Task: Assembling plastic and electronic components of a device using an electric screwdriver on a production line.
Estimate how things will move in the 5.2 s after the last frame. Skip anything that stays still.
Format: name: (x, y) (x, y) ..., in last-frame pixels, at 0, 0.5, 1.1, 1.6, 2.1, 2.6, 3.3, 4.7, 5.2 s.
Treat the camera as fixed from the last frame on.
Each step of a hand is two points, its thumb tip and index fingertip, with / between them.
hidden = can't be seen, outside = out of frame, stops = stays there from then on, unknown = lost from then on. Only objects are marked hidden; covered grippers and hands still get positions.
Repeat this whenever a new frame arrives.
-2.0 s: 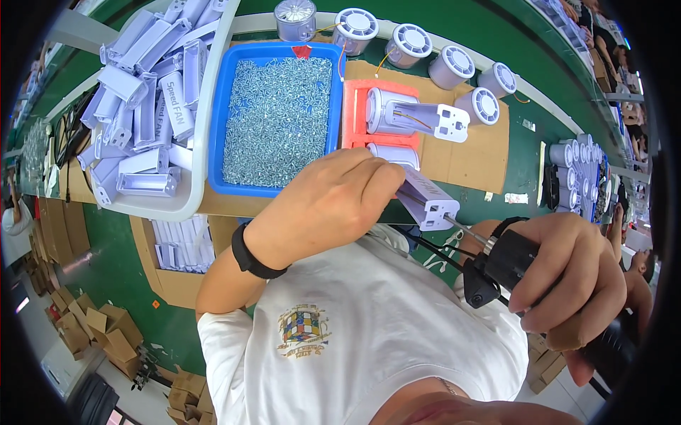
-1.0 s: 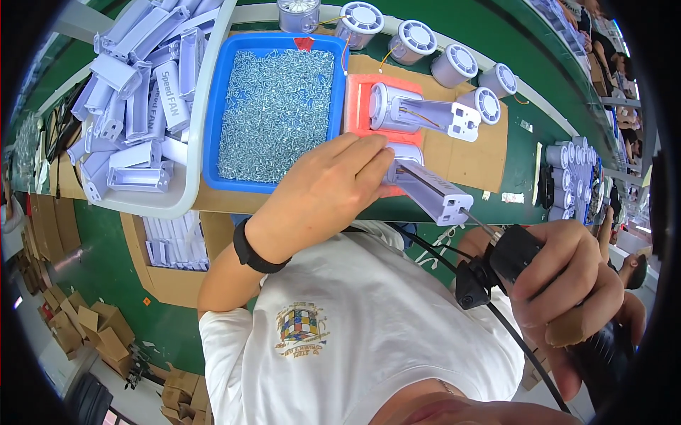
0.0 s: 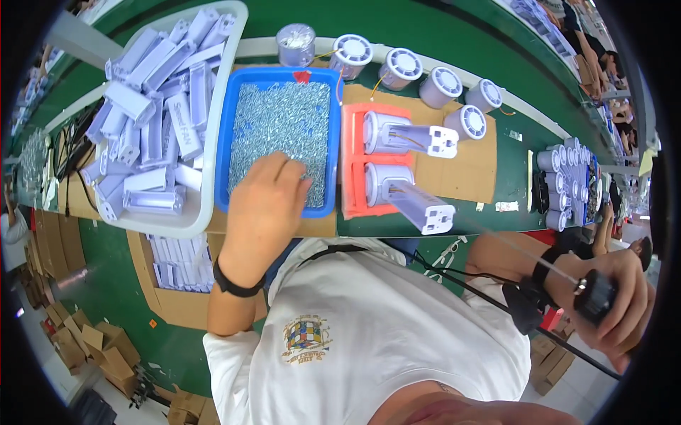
black electric screwdriver: (609, 303) (600, 241) (581, 185) (571, 176) (569, 180) (569, 166) (572, 181) (576, 190) (574, 181)
left hand: (304, 186)/(303, 173) (307, 176)/(307, 174) (348, 148)/(348, 151) (364, 138)/(363, 148) (366, 141)/(366, 150) (372, 148)/(368, 157) (336, 144)/(334, 141) (368, 155)/(372, 143) (373, 157)/(374, 145)
right hand: (596, 376)/(611, 345) (616, 351)/(638, 282) (617, 288)/(649, 172) (630, 231)/(609, 182) (630, 247)/(604, 198) (634, 232)/(604, 187) (630, 244)/(607, 196) (635, 256)/(605, 208) (635, 239)/(602, 203)

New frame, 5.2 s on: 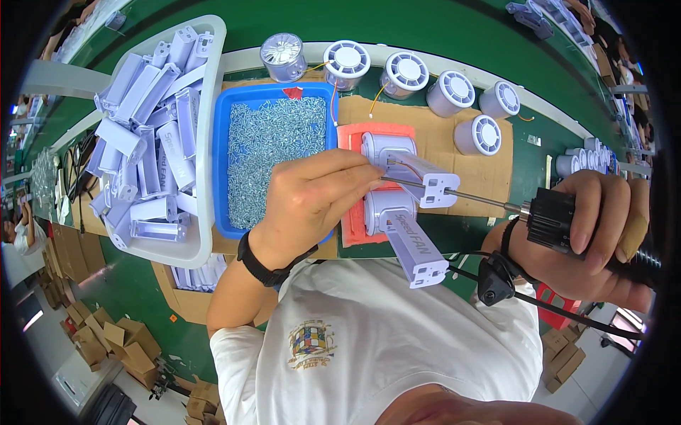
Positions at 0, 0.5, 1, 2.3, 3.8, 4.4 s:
black electric screwdriver: (591, 236) (583, 264) (581, 269) (585, 279) (578, 266) (578, 269)
left hand: (372, 184)/(374, 172) (382, 184)/(386, 147) (381, 189)/(385, 154) (312, 189)/(306, 187) (374, 178)/(376, 169) (383, 191)/(392, 170)

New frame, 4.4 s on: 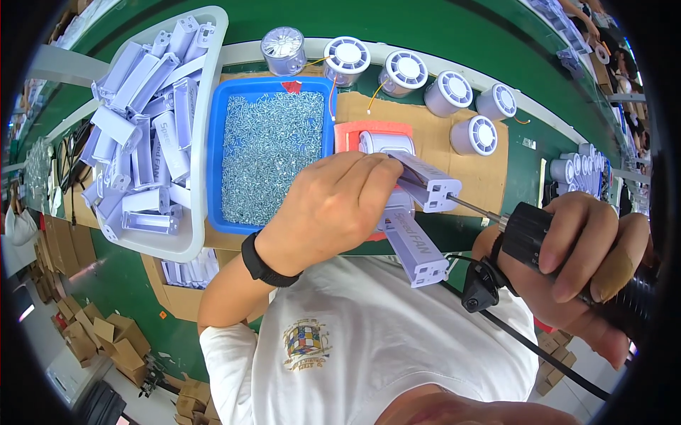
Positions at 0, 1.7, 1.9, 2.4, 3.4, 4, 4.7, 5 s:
black electric screwdriver: (575, 266) (567, 261) (583, 291) (582, 294) (587, 269) (585, 254) (586, 248) (572, 284)
left hand: (379, 187)/(389, 166) (370, 182)/(371, 157) (328, 176)/(327, 159) (304, 173)/(303, 172) (372, 180)/(365, 167) (374, 190)/(374, 178) (379, 196)/(376, 169) (375, 182)/(375, 149)

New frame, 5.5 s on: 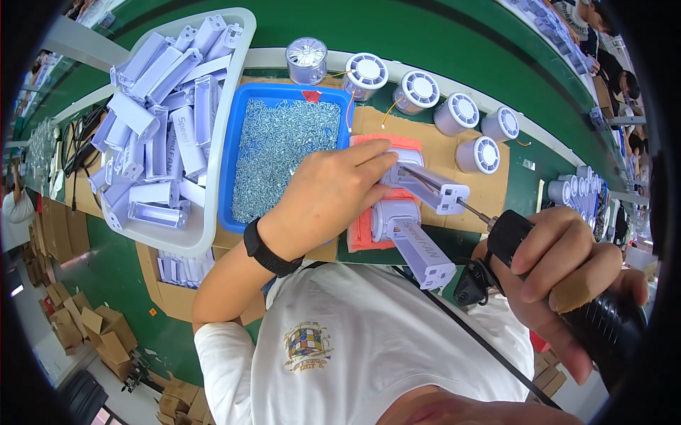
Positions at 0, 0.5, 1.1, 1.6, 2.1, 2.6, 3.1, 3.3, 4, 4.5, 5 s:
black electric screwdriver: (559, 285) (551, 296) (569, 283) (578, 267) (576, 272) (565, 288) (556, 286) (557, 285) (594, 256) (551, 317) (490, 214)
left hand: (386, 193)/(390, 160) (387, 193)/(390, 161) (386, 187)/(389, 161) (384, 182)/(391, 169) (377, 187)/(390, 175) (383, 182)/(392, 161) (384, 184)/(392, 161) (384, 184)/(392, 161) (382, 172)/(384, 155) (368, 184)/(375, 159) (360, 227)/(370, 199)

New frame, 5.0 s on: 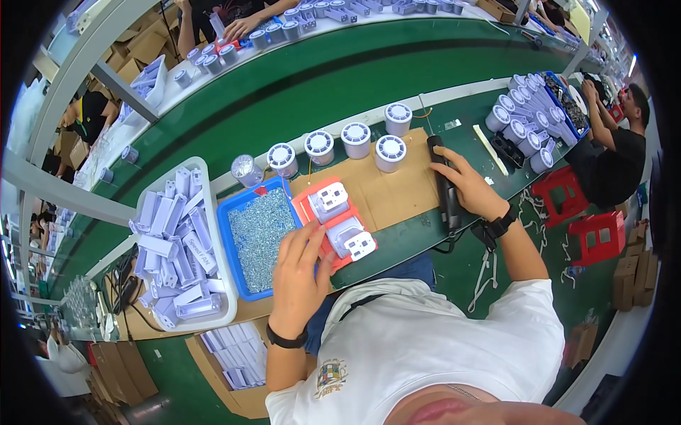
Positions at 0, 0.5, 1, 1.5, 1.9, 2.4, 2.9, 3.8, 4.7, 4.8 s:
lavender handheld fan assembly: (350, 240) (350, 240) (344, 237) (345, 149) (384, 60) (412, 66) (452, 51) stops
lavender handheld fan assembly: (328, 201) (328, 201) (314, 206) (333, 137) (376, 57) (389, 67) (416, 52) stops
round lavender fan head with wire: (130, 154) (130, 154) (130, 154) (130, 154) (130, 154) (130, 154) (154, 131) (252, 95) (360, 174) (360, 174)
left hand: (330, 256)/(323, 233) (344, 264)/(324, 229) (343, 262)/(323, 228) (343, 263)/(323, 232) (345, 263)/(325, 232) (291, 274)/(275, 242) (152, 127)/(145, 137) (246, 103)/(239, 88) (147, 104)/(142, 111) (132, 134)/(128, 136)
right hand: (452, 185)/(434, 166) (465, 183)/(435, 159) (360, 256)/(350, 232) (352, 112)/(366, 88) (384, 47)/(392, 44) (393, 88)/(401, 84) (487, 128)/(485, 105) (497, 204)/(499, 187) (492, 201)/(490, 192) (498, 206)/(496, 199)

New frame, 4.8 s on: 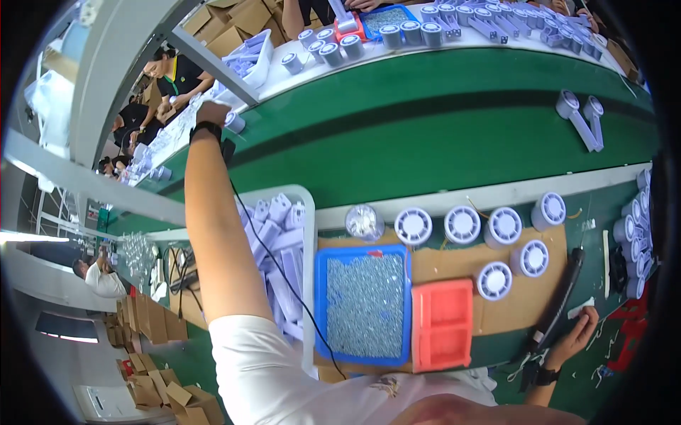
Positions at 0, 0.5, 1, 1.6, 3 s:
round lavender fan head with wire: (235, 123) (244, 121) (272, 110) (206, 411) (297, 395)
lavender plastic handle shell: (267, 342) (267, 342) (267, 342) (267, 342) (367, 400)
left hand: (227, 115)/(222, 115) (245, 120)/(232, 109) (258, 110)/(265, 103) (200, 400)/(197, 354) (287, 407)/(287, 352)
right hand: (585, 320)/(586, 311) (585, 331)/(590, 320) (590, 320)/(595, 306) (313, 379)/(314, 367) (398, 404)/(381, 389)

